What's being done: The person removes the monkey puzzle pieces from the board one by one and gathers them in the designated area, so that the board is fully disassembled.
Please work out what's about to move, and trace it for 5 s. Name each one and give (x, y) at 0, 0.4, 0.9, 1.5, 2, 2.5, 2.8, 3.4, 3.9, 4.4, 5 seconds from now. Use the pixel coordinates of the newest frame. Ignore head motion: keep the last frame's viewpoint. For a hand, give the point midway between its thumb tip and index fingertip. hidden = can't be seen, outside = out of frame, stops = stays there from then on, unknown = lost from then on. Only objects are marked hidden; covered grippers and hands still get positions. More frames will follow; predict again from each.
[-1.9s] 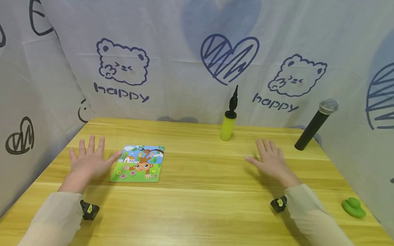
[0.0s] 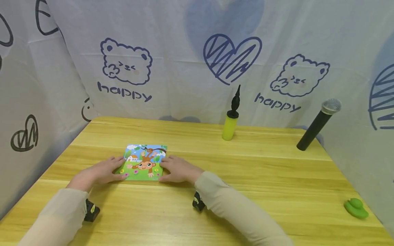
monkey puzzle board: (143, 162) (151, 165) (170, 170) (194, 175) (197, 177) stops
cloud and leaf puzzle piece: (133, 150) (140, 153) (158, 157) (181, 162) (184, 164) (184, 163) (184, 163) (184, 163) (183, 162) (183, 162) (204, 156)
monkey tail puzzle piece: (146, 150) (153, 153) (171, 157) (194, 162) (197, 164) stops
tree branch puzzle piece: (159, 151) (166, 154) (184, 158) (207, 163) (210, 164) hidden hidden hidden hidden hidden (211, 164)
house puzzle piece: (131, 160) (138, 163) (158, 168) (181, 173) (185, 174) stops
monkey face puzzle piece: (143, 161) (151, 165) (170, 169) (194, 175) (197, 177) stops
left hand: (130, 165) (136, 169) (154, 174) (174, 180) (178, 180) (178, 180) unknown
right hand: (160, 169) (166, 172) (188, 180) (209, 180) (214, 181) (199, 165) (186, 161) (181, 164) (181, 163) (186, 155) (202, 150)

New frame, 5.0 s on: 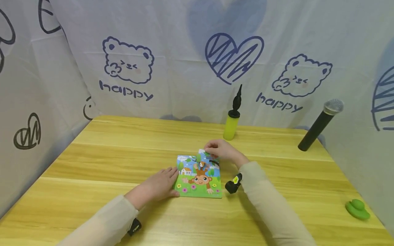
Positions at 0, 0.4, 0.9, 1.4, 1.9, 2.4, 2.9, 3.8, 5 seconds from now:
cloud and leaf puzzle piece: (205, 156) (225, 157) (234, 160) stops
monkey tail puzzle piece: (196, 163) (196, 163) (196, 163) (196, 163) (196, 163) (196, 163) (196, 163) (198, 163) (219, 155)
right hand: (203, 149) (222, 150) (230, 153) (230, 154) (228, 152) (209, 153) (193, 162) (192, 163) (219, 149)

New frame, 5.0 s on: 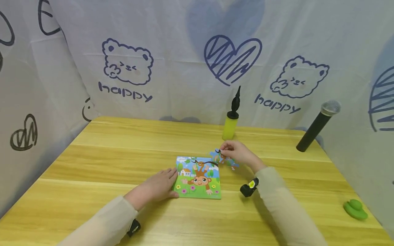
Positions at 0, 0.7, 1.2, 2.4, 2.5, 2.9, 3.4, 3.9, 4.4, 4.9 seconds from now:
monkey tail puzzle piece: (218, 156) (249, 160) (258, 162) stops
right hand: (218, 150) (247, 154) (253, 157) (243, 152) (239, 152) (221, 158) (205, 167) (204, 168) (205, 168) (204, 163)

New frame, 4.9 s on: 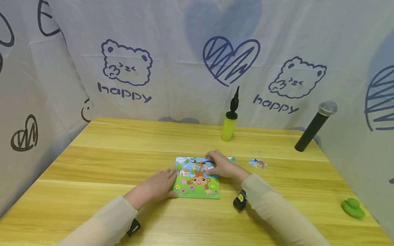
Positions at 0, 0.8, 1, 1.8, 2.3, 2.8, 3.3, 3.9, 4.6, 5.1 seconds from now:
tree branch puzzle piece: (209, 164) (211, 161) (222, 159) (278, 161) (282, 164) stops
right hand: (203, 163) (211, 155) (223, 153) (276, 154) (280, 158) (279, 159) (274, 152) (240, 152) (197, 167) (186, 172)

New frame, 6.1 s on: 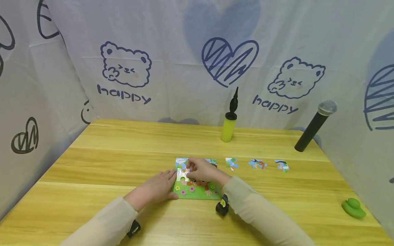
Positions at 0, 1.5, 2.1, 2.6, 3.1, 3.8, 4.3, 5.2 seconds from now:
house puzzle piece: (183, 175) (224, 174) (236, 180) (236, 183) stops
right hand: (186, 170) (224, 167) (234, 173) (234, 175) (230, 172) (204, 171) (195, 171) (194, 171)

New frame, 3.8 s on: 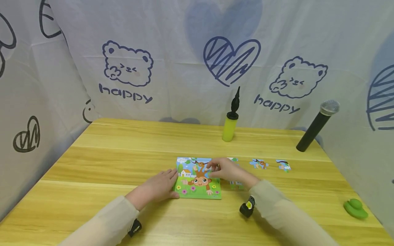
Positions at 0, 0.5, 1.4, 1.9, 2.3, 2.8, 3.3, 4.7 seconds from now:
monkey face puzzle piece: (198, 178) (198, 178) (198, 176) (199, 175) (209, 178) (234, 176) (259, 179) (266, 183)
right hand: (205, 170) (196, 170) (196, 170) (199, 164) (211, 168) (235, 167) (258, 170) (259, 170)

